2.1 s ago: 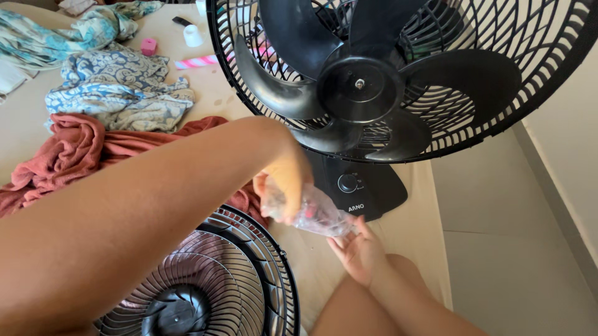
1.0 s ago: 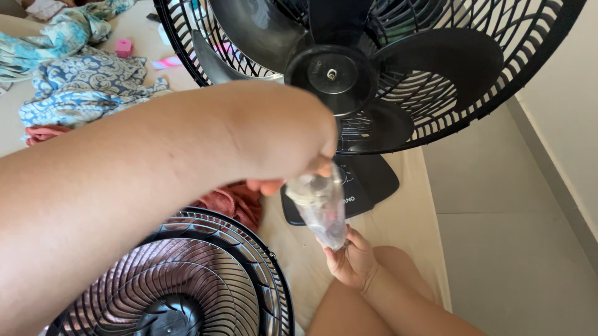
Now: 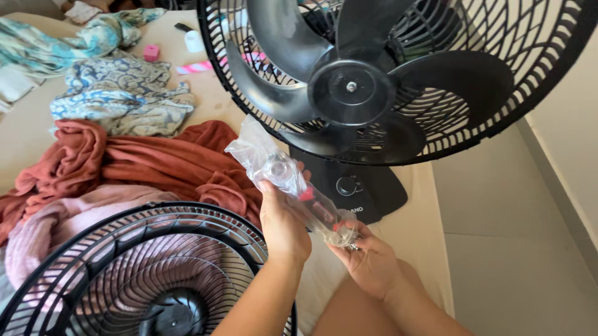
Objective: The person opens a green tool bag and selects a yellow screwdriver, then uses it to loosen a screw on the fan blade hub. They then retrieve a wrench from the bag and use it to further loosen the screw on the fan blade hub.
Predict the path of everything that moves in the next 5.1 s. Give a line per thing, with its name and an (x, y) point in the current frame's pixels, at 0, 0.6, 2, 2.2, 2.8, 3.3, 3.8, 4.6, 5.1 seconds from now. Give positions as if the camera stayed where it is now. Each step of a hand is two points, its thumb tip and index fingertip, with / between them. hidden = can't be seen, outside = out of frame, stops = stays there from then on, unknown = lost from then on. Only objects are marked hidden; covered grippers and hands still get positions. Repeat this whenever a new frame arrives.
clear plastic bag of tools: (294, 189) (286, 191) (302, 216) (300, 220) (300, 225) (284, 222) stops
small silver wrench: hidden hidden hidden hidden (359, 241) (377, 228) (361, 141) (361, 99) (368, 120)
left hand: (265, 182)/(288, 164) (272, 176)/(286, 175) (276, 217)/(284, 215) (284, 213)/(279, 223) (317, 237)/(287, 233) (353, 243)/(351, 232) (339, 146)/(342, 142) (311, 116)/(292, 100) (331, 131)/(313, 102)
right hand: (359, 239)/(347, 221) (366, 220)/(340, 220) (345, 244)/(342, 235) (347, 248)/(345, 236) (370, 246)/(367, 237) (397, 231)/(392, 227) (389, 156)/(386, 147) (378, 104)/(379, 98) (384, 122)/(401, 107)

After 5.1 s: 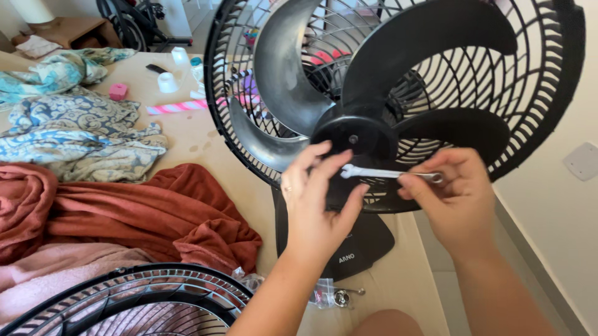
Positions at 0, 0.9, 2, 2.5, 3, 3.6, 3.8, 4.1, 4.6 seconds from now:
small silver wrench: (391, 174) (391, 150) (378, 133) (365, 124) (345, 123) (364, 140) (385, 134) (374, 132) (371, 128)
left hand: (356, 187)/(340, 158) (323, 159)/(275, 133) (325, 156)/(305, 136) (324, 155)/(304, 138) (322, 154)/(301, 136) (329, 149)/(306, 136) (331, 150)/(306, 141) (331, 149)/(307, 140) (332, 149)/(307, 136)
right hand: (408, 176)/(427, 162) (417, 154)/(427, 145) (394, 129)/(400, 124) (376, 114)/(376, 116) (355, 106)/(349, 107) (375, 144)/(387, 144) (399, 136)/(401, 133) (386, 132)/(390, 128) (375, 127)/(384, 119)

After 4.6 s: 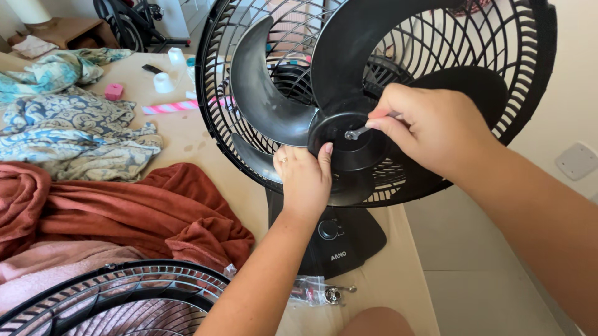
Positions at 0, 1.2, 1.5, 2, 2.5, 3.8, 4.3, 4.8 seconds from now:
small silver wrench: (369, 127) (369, 125) (367, 123) (380, 130) (371, 135) (340, 153) (329, 149) (317, 156)
left hand: (330, 148)/(306, 134) (332, 145)/(306, 133) (332, 145)/(307, 134) (331, 146)/(307, 134) (332, 145)/(308, 134) (323, 159)/(315, 162) (317, 165)/(312, 150) (307, 177)/(292, 156)
right hand: (373, 126)/(382, 119) (375, 123)/(382, 116) (370, 122)/(380, 114) (386, 126)/(391, 125) (383, 129)/(401, 134) (338, 174)/(325, 183) (322, 167)/(305, 174) (313, 165)/(294, 170)

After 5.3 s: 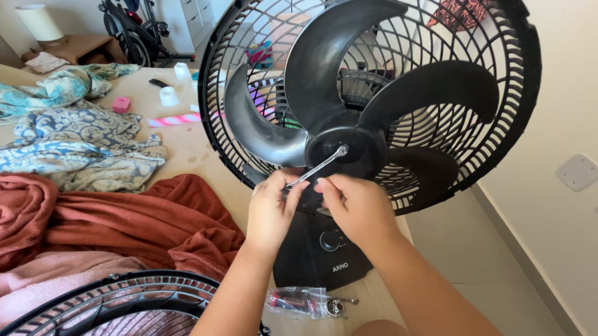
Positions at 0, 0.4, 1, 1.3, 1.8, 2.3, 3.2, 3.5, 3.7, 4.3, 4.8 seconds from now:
small silver wrench: (316, 169) (284, 176) (369, 144) (360, 161) (330, 175) (326, 163) (341, 166) (339, 159) (341, 156) (368, 184) (376, 276)
left hand: (306, 182)/(296, 183) (299, 176)/(292, 170) (317, 184)/(291, 180) (315, 183)/(291, 179) (307, 181)/(292, 173) (308, 187)/(297, 172) (311, 184)/(294, 166) (310, 183)/(291, 165) (311, 184)/(291, 166) (315, 186)/(290, 165) (316, 309)/(314, 268)
right hand: (320, 183)/(314, 178) (304, 181)/(280, 167) (366, 141)/(397, 136) (370, 171)/(392, 183) (330, 179)/(336, 176) (330, 160)/(321, 156) (345, 168)/(342, 163) (344, 167)/(341, 166) (347, 158)/(339, 162) (371, 176)/(360, 176) (367, 287)/(372, 276)

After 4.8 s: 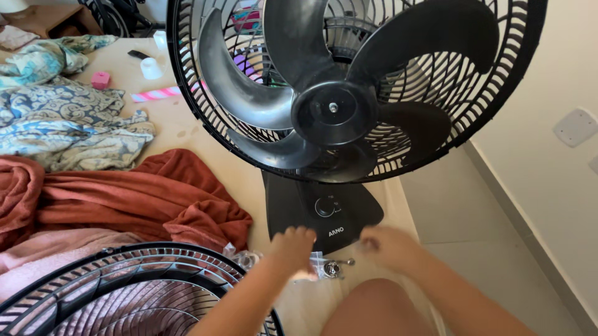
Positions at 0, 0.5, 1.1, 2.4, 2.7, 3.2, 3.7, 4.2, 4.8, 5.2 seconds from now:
clear plastic bag of tools: (292, 265) (288, 264) (321, 223) hidden hidden hidden (341, 246) stops
small silver wrench: (370, 244) (338, 263) (342, 217) hidden hidden hidden hidden hidden hidden hidden
left hand: (313, 279)/(309, 240) (319, 279)/(321, 259) (336, 238)/(321, 206) (332, 201)/(328, 198) (353, 202)/(355, 198) (306, 166)/(304, 160) (328, 174)/(307, 163) (331, 173)/(305, 161) (335, 178)/(320, 166) (335, 176)/(319, 163)
right hand: (362, 255)/(366, 244) (341, 278)/(336, 263) (337, 226)/(331, 218) (336, 160)/(325, 146) (332, 149)/(324, 139) (328, 135)/(320, 125) (327, 131)/(319, 123) (325, 127)/(319, 124) stops

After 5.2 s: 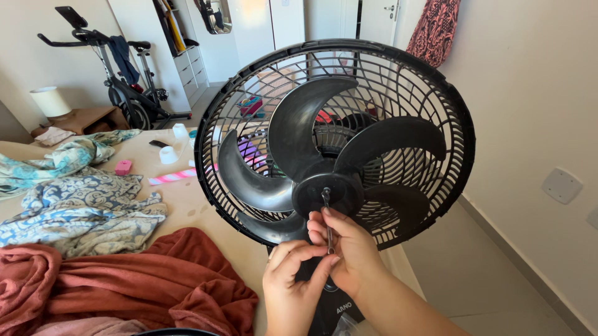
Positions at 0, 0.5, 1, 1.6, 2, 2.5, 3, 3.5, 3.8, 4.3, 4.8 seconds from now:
small silver wrench: (329, 222) (328, 224) (332, 223) (336, 217) (339, 221) (337, 215) (344, 218) (342, 220) (337, 224) (342, 219) (349, 226)
left hand: (335, 259)/(321, 248) (334, 259)/(320, 250) (332, 258)/(317, 251) (311, 210)/(326, 214) (318, 199)/(331, 211) (327, 201)/(341, 210) (335, 207)/(347, 209) (332, 206)/(343, 209) (329, 203)/(341, 207) (332, 199)/(353, 209) (336, 203)/(347, 209)
right hand: (328, 211)/(321, 212) (326, 209)/(323, 213) (331, 211)/(327, 216) (338, 207)/(331, 216) (339, 208)/(334, 217) (343, 210)/(334, 215) (345, 237)/(343, 226) (341, 234)/(342, 222) (336, 225)/(335, 224) (347, 215)/(339, 213) (353, 224)/(339, 232)

